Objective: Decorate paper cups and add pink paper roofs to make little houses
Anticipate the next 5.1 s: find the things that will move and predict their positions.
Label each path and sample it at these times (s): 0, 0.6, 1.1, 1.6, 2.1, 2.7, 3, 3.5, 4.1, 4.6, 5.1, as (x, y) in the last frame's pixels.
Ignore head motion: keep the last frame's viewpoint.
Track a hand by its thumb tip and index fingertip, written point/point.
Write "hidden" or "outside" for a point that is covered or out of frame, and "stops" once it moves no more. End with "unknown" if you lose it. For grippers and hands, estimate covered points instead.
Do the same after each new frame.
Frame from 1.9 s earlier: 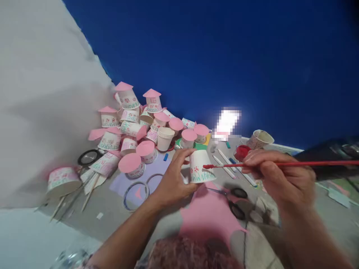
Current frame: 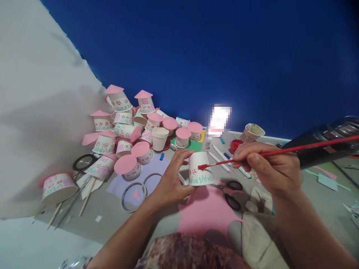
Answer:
white paper cup with grass and flower drawings: (200, 168) (200, 170) (201, 170) (201, 172) (200, 171) (202, 173) (203, 173) (203, 174) (204, 175) (202, 173) (201, 168)
long red paintbrush: (267, 154) (273, 154) (274, 151) (271, 155) (275, 154) (271, 149) (271, 147) (273, 146) (272, 147) (288, 145) (281, 144)
left hand: (195, 183)/(197, 154) (195, 183)/(198, 154) (195, 184)/(198, 155) (195, 184)/(200, 157) (192, 185)/(200, 157) (194, 186)/(202, 157) (195, 187)/(202, 158) (194, 188)/(201, 159) (195, 189)/(203, 159) (199, 188)/(198, 158) (203, 185)/(194, 156)
right hand: (248, 155)/(235, 161) (253, 154)/(241, 160) (251, 154)/(239, 161) (249, 157)/(237, 164) (250, 156)/(238, 163) (251, 150)/(242, 159) (244, 149)/(237, 159) (245, 149)/(238, 159) (244, 150)/(238, 159) (268, 141)/(256, 152) (255, 144)/(250, 151)

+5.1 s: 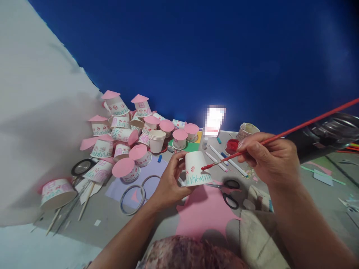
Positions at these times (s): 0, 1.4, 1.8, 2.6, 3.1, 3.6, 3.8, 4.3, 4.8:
long red paintbrush: (268, 140) (266, 143) (272, 141) (270, 141) (257, 154) (234, 178) (239, 175) (264, 153) (262, 152)
left hand: (199, 185)/(190, 156) (200, 190)/(194, 158) (199, 188)/(193, 158) (200, 188)/(193, 157) (203, 193)/(189, 153) (202, 199)/(190, 151) (196, 188)/(193, 154) (194, 186)/(190, 154) (195, 189)/(193, 156)
right hand: (245, 142)/(241, 149) (240, 145)/(237, 153) (246, 142)/(242, 151) (245, 142)/(243, 151) (228, 155)/(221, 144) (207, 192)/(200, 152) (211, 179)/(205, 148) (248, 152)/(239, 157) (242, 152)/(236, 161)

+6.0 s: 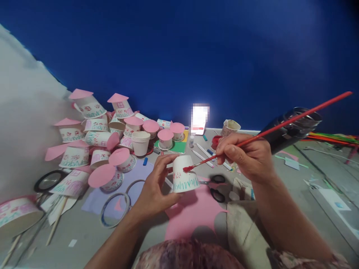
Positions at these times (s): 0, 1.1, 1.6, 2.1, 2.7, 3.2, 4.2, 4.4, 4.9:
long red paintbrush: (254, 138) (248, 142) (247, 142) (247, 142) (253, 139) (251, 143) (261, 138) (258, 148) (225, 177)
left hand: (181, 191)/(180, 159) (184, 192)/(179, 158) (183, 193)/(180, 158) (184, 193)/(180, 159) (184, 192)/(179, 157) (184, 193)/(180, 158) (184, 188)/(176, 157) (185, 185)/(174, 155) (187, 198)/(175, 152)
right hand: (223, 147)/(217, 158) (228, 145)/(222, 155) (226, 145)/(220, 156) (226, 146)/(221, 157) (234, 142)/(226, 151) (232, 146)/(224, 158) (239, 137)/(228, 140) (224, 148)/(211, 145) (196, 190)/(186, 150)

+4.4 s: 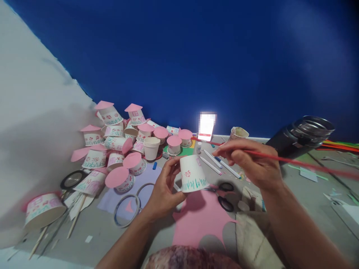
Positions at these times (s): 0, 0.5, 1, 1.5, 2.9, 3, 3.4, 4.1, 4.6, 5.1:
white paper cup with grass and flower drawings: (192, 173) (197, 175) (188, 172) (185, 171) (190, 174) stops
long red paintbrush: (264, 155) (233, 183) (242, 156) (236, 156) (240, 160) (241, 159) (246, 159) (246, 159) (244, 160) (247, 159)
left hand: (193, 190)/(183, 160) (195, 202)/(184, 157) (184, 189)/(181, 157) (183, 189)/(180, 158) (185, 193)/(183, 160) (186, 194)/(184, 161) (186, 194)/(184, 161) (186, 195)/(185, 162) stops
right hand: (230, 154)/(219, 152) (204, 195)/(194, 156) (240, 158)/(228, 157) (227, 158)/(222, 160) (226, 165)/(223, 168) (227, 163)/(222, 167) (229, 160)/(225, 165) (231, 162)/(227, 167) (227, 163)/(225, 169) (233, 162)/(229, 167)

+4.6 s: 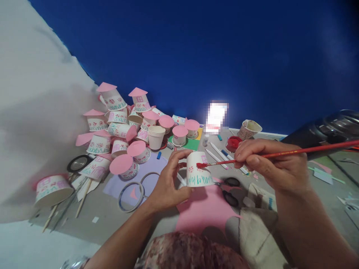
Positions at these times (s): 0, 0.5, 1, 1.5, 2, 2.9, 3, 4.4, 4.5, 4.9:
long red paintbrush: (267, 156) (272, 156) (273, 158) (279, 156) (278, 154) (275, 156) (276, 155) (281, 156) (282, 156) (286, 156)
left hand: (193, 188)/(193, 154) (195, 188)/(192, 154) (195, 187)/(193, 153) (196, 186)/(191, 153) (195, 184)/(190, 152) (197, 183)/(191, 151) (197, 183)/(190, 150) (199, 190)/(193, 152) stops
right hand: (244, 158)/(241, 164) (252, 157)/(247, 163) (245, 160)/(238, 165) (248, 158)/(244, 166) (253, 156)/(247, 162) (250, 159)/(247, 165) (251, 158)/(247, 164) (252, 158)/(249, 163) (255, 158)/(250, 164) (261, 159)/(255, 164)

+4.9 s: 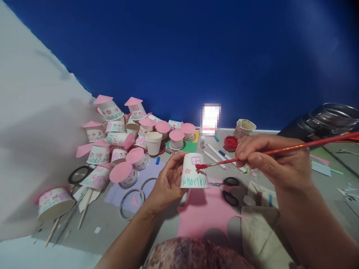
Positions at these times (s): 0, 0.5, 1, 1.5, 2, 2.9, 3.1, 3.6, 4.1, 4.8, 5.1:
right hand: (247, 157)/(243, 162) (240, 160)/(239, 166) (249, 156)/(247, 164) (246, 159)/(244, 163) (246, 160)/(245, 164) (254, 157)/(249, 164) (252, 159)/(249, 165) (254, 159)/(247, 165) (243, 163)/(244, 168) stops

